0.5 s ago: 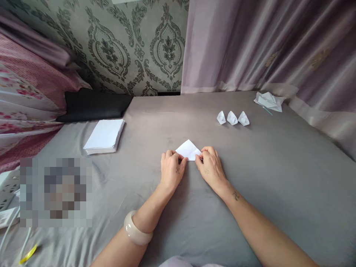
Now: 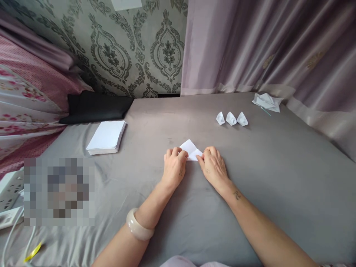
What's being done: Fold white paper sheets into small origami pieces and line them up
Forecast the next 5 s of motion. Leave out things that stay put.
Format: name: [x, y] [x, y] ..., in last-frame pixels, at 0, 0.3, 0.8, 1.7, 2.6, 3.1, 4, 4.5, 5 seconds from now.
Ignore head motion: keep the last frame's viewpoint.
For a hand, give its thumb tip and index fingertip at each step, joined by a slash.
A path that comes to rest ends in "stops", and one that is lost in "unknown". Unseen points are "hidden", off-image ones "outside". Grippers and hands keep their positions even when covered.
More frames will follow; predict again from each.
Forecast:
left hand: [185, 158]/[188, 157] [189, 166]/[190, 166] [182, 170]/[187, 167] [180, 161]/[181, 157] [190, 167]/[191, 167] [183, 162]/[182, 164] [181, 159]/[179, 163] stops
right hand: [199, 156]/[202, 158] [203, 157]/[200, 155] [190, 174]/[189, 159] [191, 166]/[188, 161] [198, 166]/[188, 163] [194, 165]/[191, 166] [192, 160]/[193, 164] [192, 160]/[192, 162] [192, 160]/[187, 155]

